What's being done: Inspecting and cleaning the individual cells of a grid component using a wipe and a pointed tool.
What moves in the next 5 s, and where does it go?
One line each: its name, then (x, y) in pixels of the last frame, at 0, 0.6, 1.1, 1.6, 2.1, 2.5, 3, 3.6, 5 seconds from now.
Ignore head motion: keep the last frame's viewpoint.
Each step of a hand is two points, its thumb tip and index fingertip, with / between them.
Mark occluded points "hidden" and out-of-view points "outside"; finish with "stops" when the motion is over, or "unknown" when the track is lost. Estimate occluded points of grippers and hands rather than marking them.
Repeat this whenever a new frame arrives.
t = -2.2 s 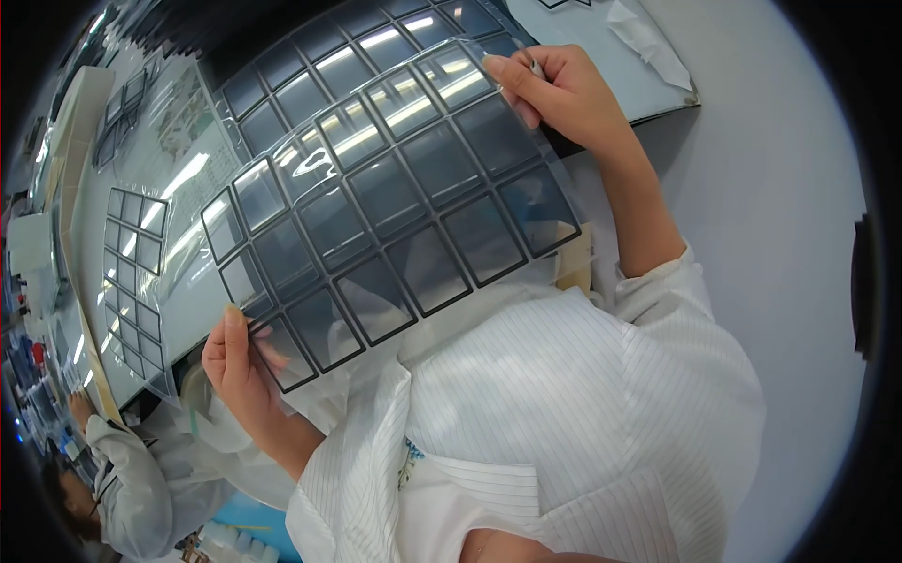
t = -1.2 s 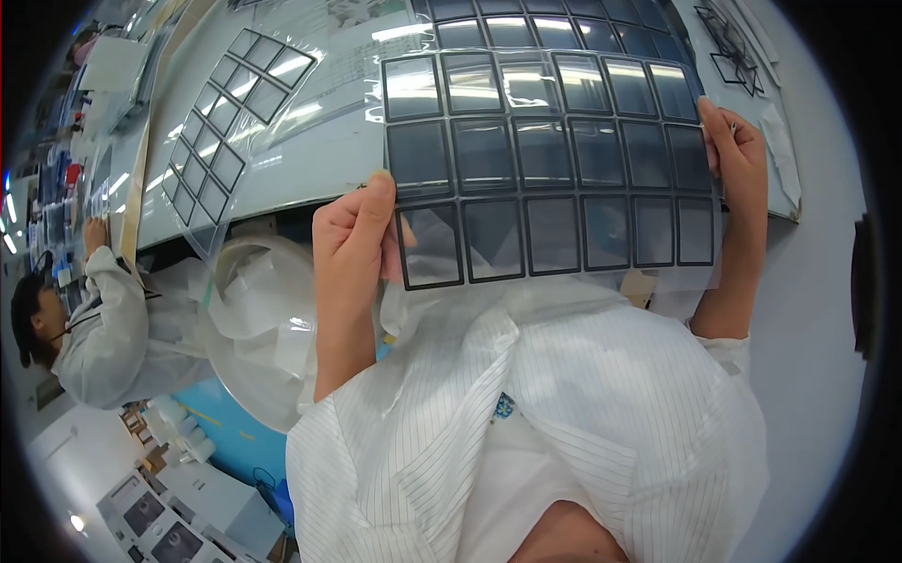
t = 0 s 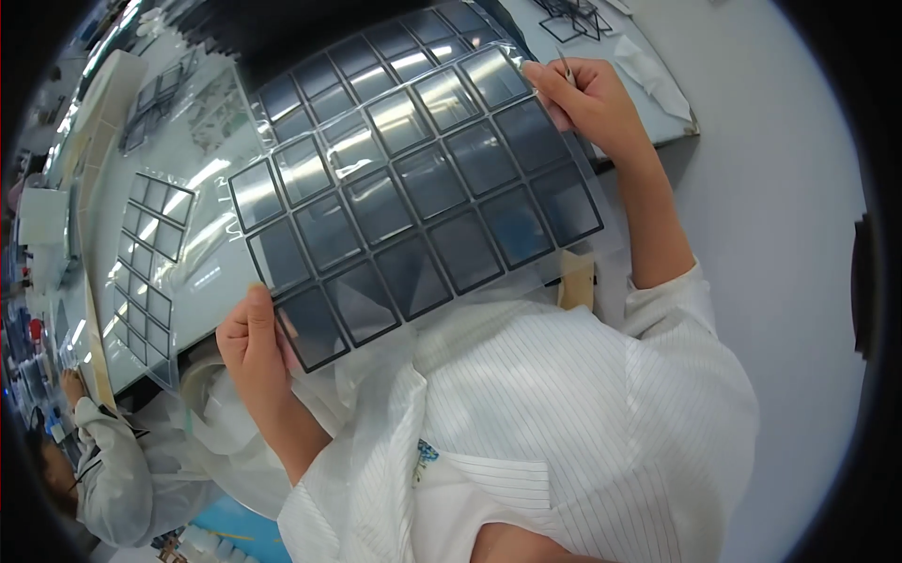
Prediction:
clear sheet with full grid of black frames: (407, 194) (407, 87) (405, 94) (405, 89) (395, 87) (397, 84) (411, 93) (391, 96) (325, 84)
small pointed metal tool: (568, 72) hidden hidden (514, 20) (517, 10) hidden hidden hidden (289, 78)
left hand: (246, 281)/(273, 330) (288, 133)/(284, 188) (292, 141)/(282, 193) (311, 155)/(290, 193) (301, 152)/(293, 192) (276, 146)/(273, 195) (281, 148)/(278, 202) (280, 155)/(267, 202) (185, 257)/(174, 256)
right hand: (529, 67)/(557, 106) outside/(516, 16) outside/(512, 22) (492, 18)/(520, 36) (492, 6)/(517, 31) outside/(498, 22) outside/(507, 26) (477, 12)/(503, 29) (254, 119)/(282, 118)

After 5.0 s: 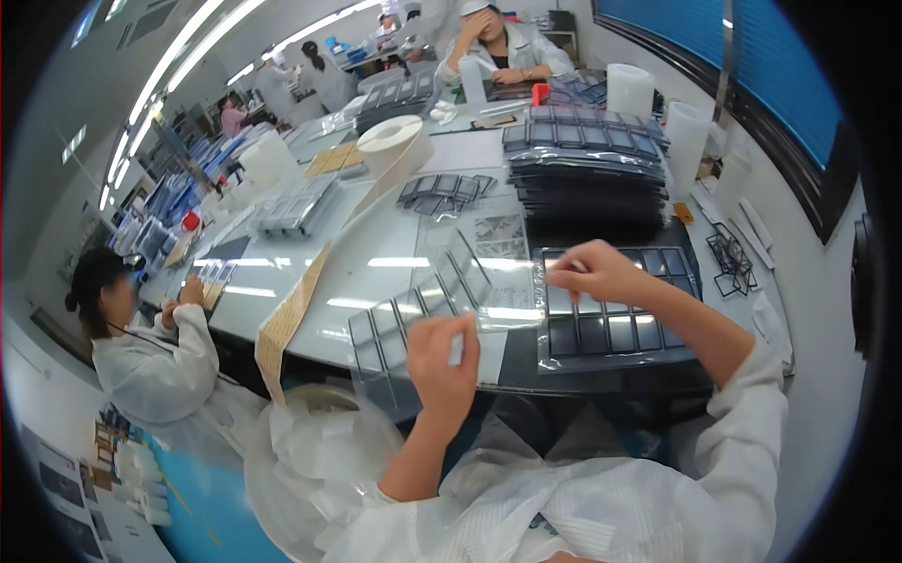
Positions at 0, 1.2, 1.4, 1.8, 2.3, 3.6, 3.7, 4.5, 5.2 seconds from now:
clear sheet with incomplete grid of black frames: (416, 321) (457, 355) (462, 363) (486, 382) (559, 388) (613, 406) (612, 401) (586, 383) (509, 349)
small pointed metal tool: (579, 266) (536, 316) (528, 324) (602, 363) (689, 333) (730, 344) (730, 342) (703, 347) (631, 313)
left hand: (469, 328)/(468, 323) (357, 363)/(321, 344) (355, 379)/(336, 360) (393, 397)/(396, 392) (440, 369)/(455, 395) (504, 392)/(519, 424) (505, 391)/(518, 421) (472, 375)/(491, 400) (418, 350)/(420, 354)
right hand: (552, 279)/(559, 287) (496, 307)/(504, 310) (507, 334)/(510, 329) (564, 368)/(567, 356) (668, 325)/(661, 344) (714, 336)/(708, 367) (712, 337)/(708, 368) (684, 337)/(678, 343) (608, 314)/(609, 315)

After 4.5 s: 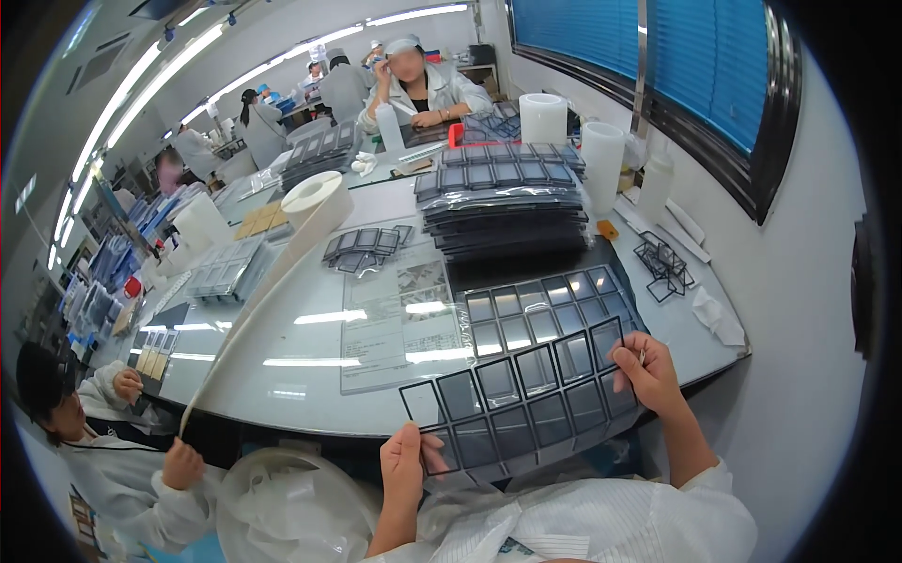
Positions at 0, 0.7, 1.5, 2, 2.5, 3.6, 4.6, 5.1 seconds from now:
clear sheet with incomplete grid of black frames: (526, 415) (437, 397) (400, 367) (393, 377) (400, 385) (432, 414) (510, 427) (545, 446)
small pointed metal tool: (641, 358) (557, 342) (474, 305) (477, 300) (484, 308) (542, 335) (633, 360) (674, 382)
left hand: (409, 425)/(433, 446) (354, 406)/(357, 410) (442, 436)/(401, 378) (381, 477)/(385, 462) (333, 435)/(327, 429) (318, 447)/(356, 460) (397, 447)/(431, 456) (429, 453)/(450, 480)
right hand: (618, 353)/(614, 358) (533, 347)/(534, 347) (452, 313)/(456, 313) (449, 310)/(453, 311) (457, 316)/(458, 315) (512, 339)/(504, 335) (604, 361)/(596, 362) (646, 384)/(640, 394)

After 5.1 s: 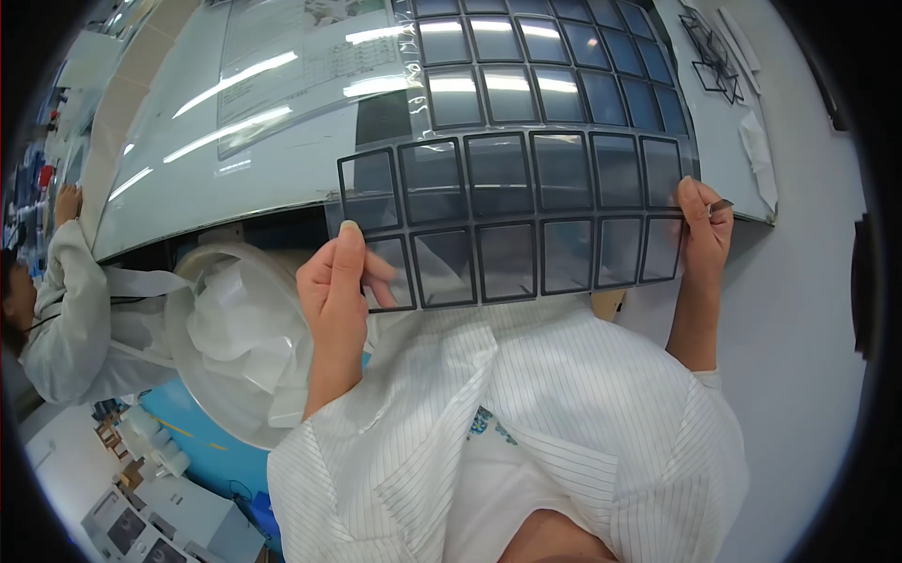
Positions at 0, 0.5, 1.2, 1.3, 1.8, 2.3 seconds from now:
clear sheet with incomplete grid of black frames: (533, 228) (548, 234) (548, 241) (546, 241) stops
left hand: (344, 230)/(382, 271) (368, 238)/(403, 282) (373, 250)/(416, 292) (374, 252)/(417, 292) (367, 252)/(405, 294) (368, 241)/(406, 293)
right hand: (683, 185)/(670, 194) (680, 189)/(673, 203) (690, 194)/(677, 213) (690, 194)/(678, 216) (683, 195)/(671, 215) (683, 196)/(672, 221)

